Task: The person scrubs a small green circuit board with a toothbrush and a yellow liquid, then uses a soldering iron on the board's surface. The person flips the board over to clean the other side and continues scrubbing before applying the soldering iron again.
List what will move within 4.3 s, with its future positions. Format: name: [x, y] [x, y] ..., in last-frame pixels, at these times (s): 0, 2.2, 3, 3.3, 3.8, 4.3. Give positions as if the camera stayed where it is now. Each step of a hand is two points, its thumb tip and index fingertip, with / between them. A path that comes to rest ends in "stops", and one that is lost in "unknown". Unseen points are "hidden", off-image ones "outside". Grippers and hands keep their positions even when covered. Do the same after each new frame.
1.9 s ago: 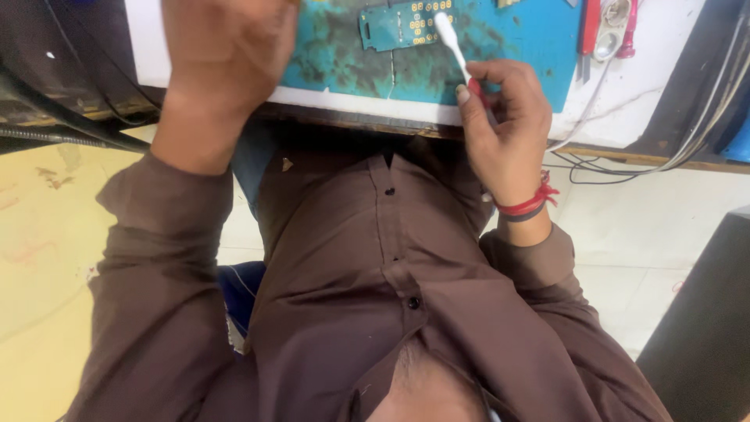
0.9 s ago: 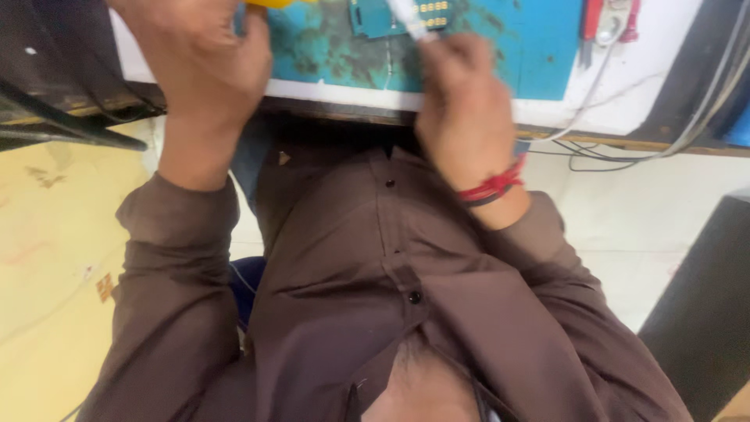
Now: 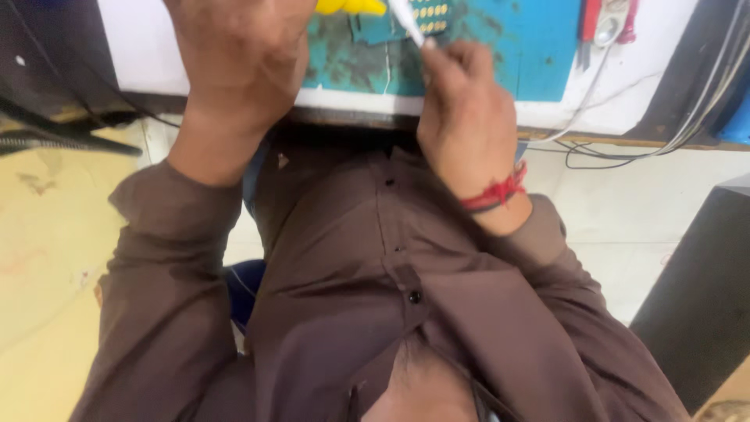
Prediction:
small green circuit board: [396, 20] [396, 20] [419, 37] [418, 43] [427, 35] [425, 35]
red and white toothbrush: [434, 66] [439, 87] [509, 64] [521, 65] [472, 60] [518, 41]
yellow squeeze bottle: hidden [199, 6] outside stops
right hand: [453, 80]/[446, 52] [426, 88]/[417, 65] [499, 83]/[471, 68] [502, 79]/[475, 62] [487, 79]/[456, 60] [508, 61]/[475, 34]

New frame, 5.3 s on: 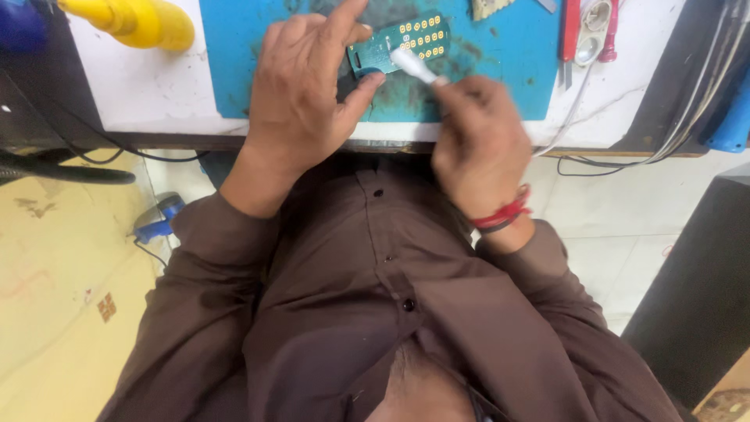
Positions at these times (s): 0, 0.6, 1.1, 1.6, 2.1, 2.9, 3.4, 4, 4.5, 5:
red and white toothbrush: [462, 101] [497, 85] [475, 66] [472, 88] [454, 96] [426, 95] [463, 67] [462, 35] [463, 26] [445, 39]
left hand: [374, 78]/[359, 2] [374, 77]/[358, 1] [369, 82]/[360, 12] [371, 80]/[349, 3] [376, 77]/outside [374, 89]/outside [382, 104]/[342, 0] [376, 81]/[343, 18] [376, 80]/[342, 13] [378, 78]/[347, 9]
right hand: [469, 107]/[455, 79] [483, 99]/[467, 71] [483, 86]/[470, 61] [453, 94]/[433, 62] [454, 109]/[430, 74] [438, 110]/[411, 83] [455, 87]/[428, 60] [457, 55]/[424, 41] [459, 43]/[420, 30] [453, 62]/[422, 50]

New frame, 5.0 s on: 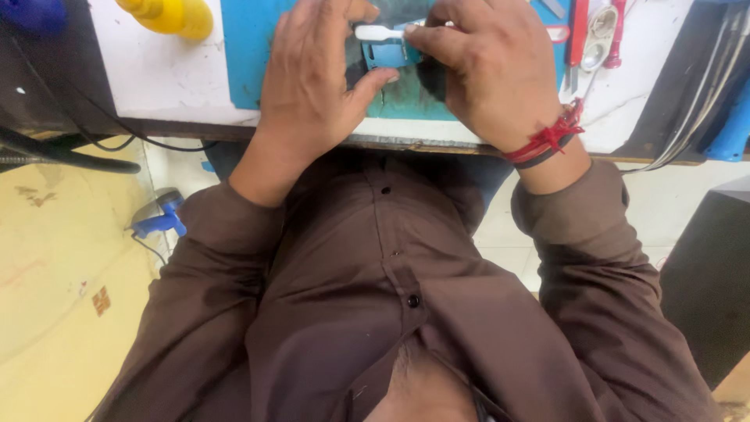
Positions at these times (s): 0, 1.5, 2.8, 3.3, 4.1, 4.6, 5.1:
small green circuit board: [398, 48] [399, 47] [386, 41] [388, 42] [387, 38] [387, 38] [388, 44]
red and white toothbrush: [461, 34] [588, 4] stops
soldering iron: hidden hidden hidden hidden [395, 88] [502, 31] [496, 70]
left hand: [389, 74]/[361, 1] [370, 62]/outside unknown
right hand: [466, 59]/[435, 45] [484, 49]/[484, 14] [395, 68]/[405, 35] [399, 74]/[412, 37] [355, 104]/[377, 66] outside/[454, 6] [476, 61]/[479, 25]

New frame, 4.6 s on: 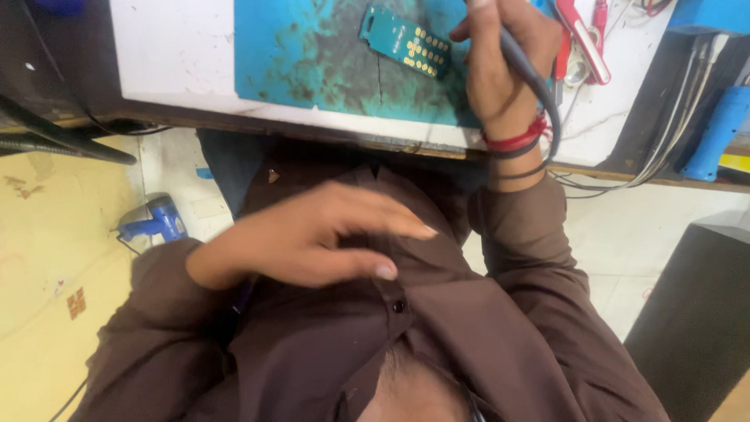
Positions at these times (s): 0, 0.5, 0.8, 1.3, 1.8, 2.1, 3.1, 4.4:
small green circuit board: [405, 43] [400, 50] [410, 20] stops
soldering iron: [506, 45] [500, 80] [467, 108] [448, 116] [445, 118] [442, 119] [441, 120] [437, 114]
left hand: [390, 264]/[423, 226] [377, 61]/outside [380, 70]/outside [378, 65]/outside [381, 63]/outside [381, 64]/outside [380, 67]/outside [377, 62]/outside
right hand: outside/[463, 20] [481, 71]/[485, 38] [447, 96]/[466, 73] [433, 100]/[450, 92] [429, 104]/[447, 96] [427, 106]/[445, 96] [426, 111]/[440, 99] [419, 104]/[435, 95]

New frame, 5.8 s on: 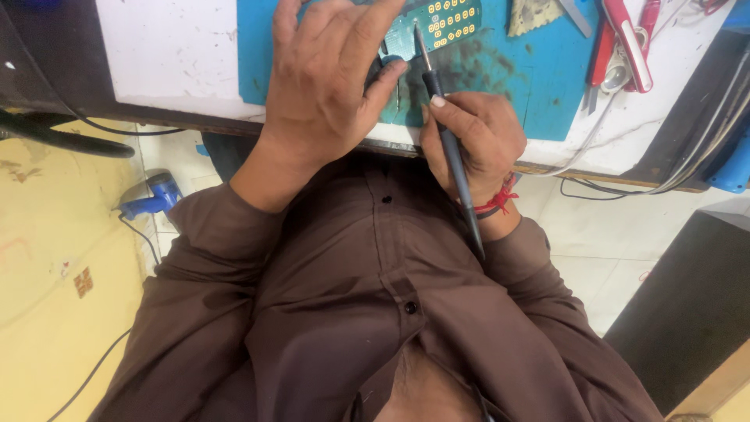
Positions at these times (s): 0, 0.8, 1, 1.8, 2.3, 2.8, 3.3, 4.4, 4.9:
soldering iron: [444, 123] [444, 123] [445, 122] [445, 121] [442, 123] [487, 134] [492, 198] [455, 135] [452, 131]
right hand: [429, 112]/[438, 103] [429, 110]/[435, 99] [430, 110]/[435, 99] [426, 110]/[434, 98] [425, 109]/[430, 98] [469, 111]/[486, 105] [482, 165]/[480, 162] [437, 120]/[454, 114] [436, 118]/[454, 112]

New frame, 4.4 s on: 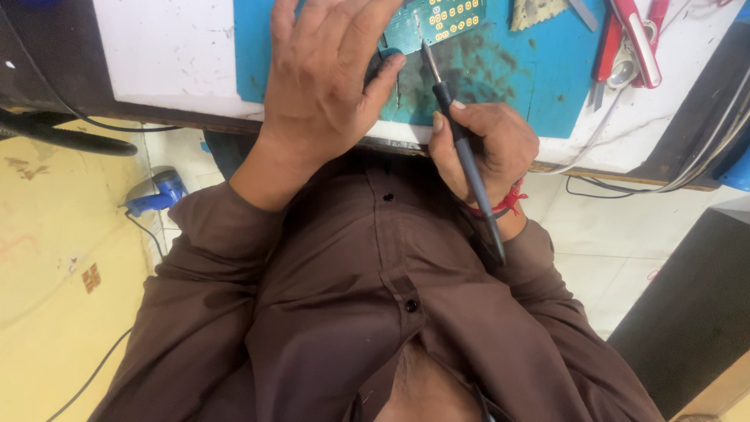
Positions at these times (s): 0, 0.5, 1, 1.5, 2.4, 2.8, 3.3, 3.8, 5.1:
right hand: [439, 116]/[456, 111] [437, 115]/[456, 109] [442, 114]/[459, 110] [438, 116]/[455, 111] [440, 116]/[456, 112] [438, 117]/[455, 110] [443, 112]/[463, 109] [444, 113]/[461, 110] [453, 106]/[468, 102]

